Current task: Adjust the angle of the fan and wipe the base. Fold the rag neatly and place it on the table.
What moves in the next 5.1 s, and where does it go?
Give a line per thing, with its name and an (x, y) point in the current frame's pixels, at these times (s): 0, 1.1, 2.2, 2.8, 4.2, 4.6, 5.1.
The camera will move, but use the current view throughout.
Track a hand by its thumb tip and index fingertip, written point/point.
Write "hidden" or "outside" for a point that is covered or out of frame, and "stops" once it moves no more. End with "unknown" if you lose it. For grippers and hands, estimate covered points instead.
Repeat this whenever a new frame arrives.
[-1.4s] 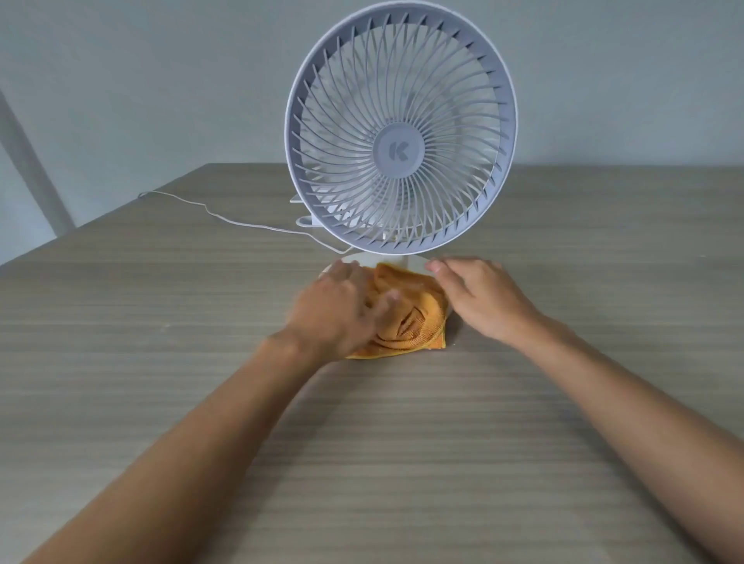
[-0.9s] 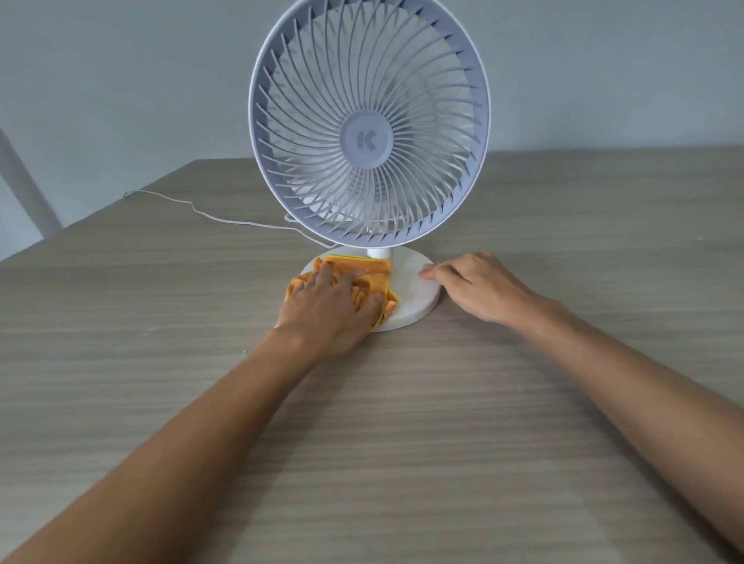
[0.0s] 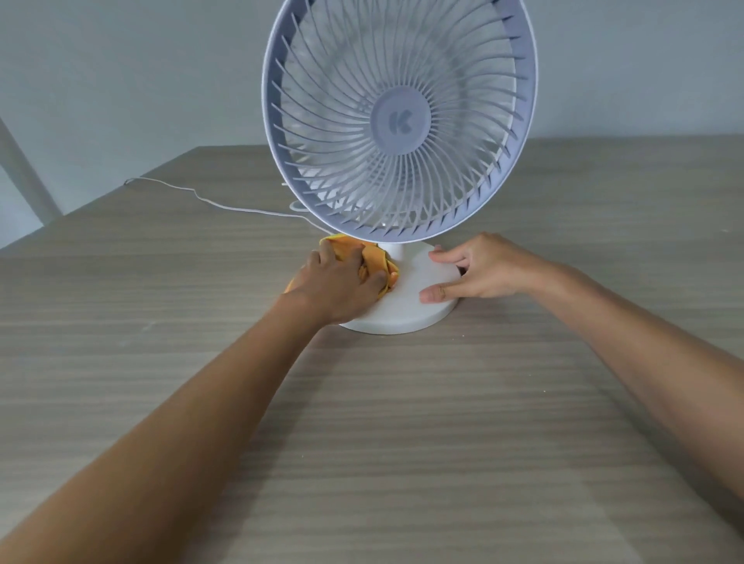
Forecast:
orange rag: (355, 265) (356, 278) (368, 374) (358, 421) (203, 296) (150, 274) (148, 273)
left hand: (380, 274)/(365, 254) (379, 275)/(369, 248) (407, 395)/(419, 343) (368, 366)/(356, 303) (20, 75)/(38, 115) outside outside
right hand: (425, 300)/(429, 257) (446, 319)/(430, 259) (438, 316)/(453, 280) (411, 353)/(413, 348) (235, 84)/(247, 78) outside/(199, 2) (184, 3)/(186, 14)

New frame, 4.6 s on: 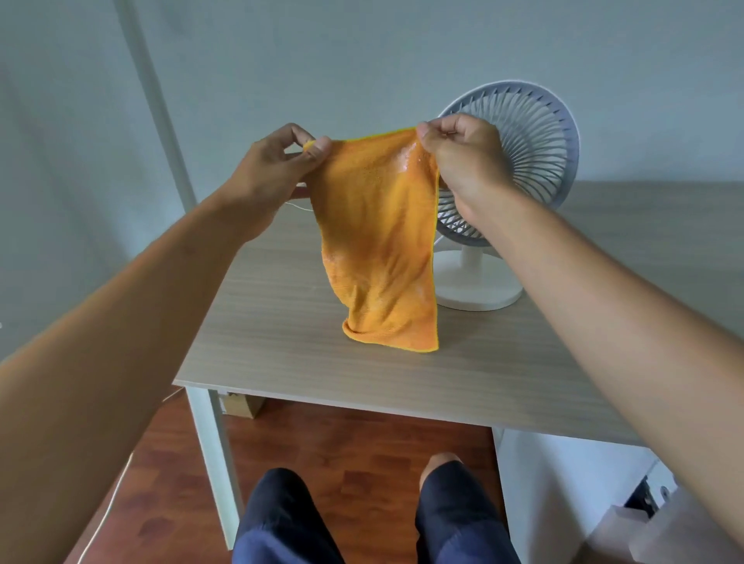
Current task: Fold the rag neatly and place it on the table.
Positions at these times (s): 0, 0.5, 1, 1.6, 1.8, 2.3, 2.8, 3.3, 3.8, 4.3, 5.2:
orange rag: (378, 238) (361, 243) (294, 219) (309, 295) (319, 327) (336, 323) (353, 332) (329, 328) (287, 324) (287, 327) (295, 319)
left hand: (331, 142)/(315, 156) (302, 224)/(295, 223) (246, 185)/(208, 189) (237, 318)/(226, 304) (213, 381)/(204, 359) (254, 295)/(246, 308) (341, 299)/(330, 297) (421, 341)/(414, 337) (352, 313)/(345, 319) (232, 325)/(226, 350) (281, 318)/(269, 292)
right hand: (418, 127)/(421, 131) (400, 123)/(403, 129) (370, 105)/(369, 110) (392, 259)/(395, 265) (419, 337)/(429, 339) (414, 275)/(414, 282) (411, 296)/(413, 297) (411, 307)/(413, 307) (372, 270)/(366, 260) (258, 291)/(268, 280) (296, 328)/(318, 294)

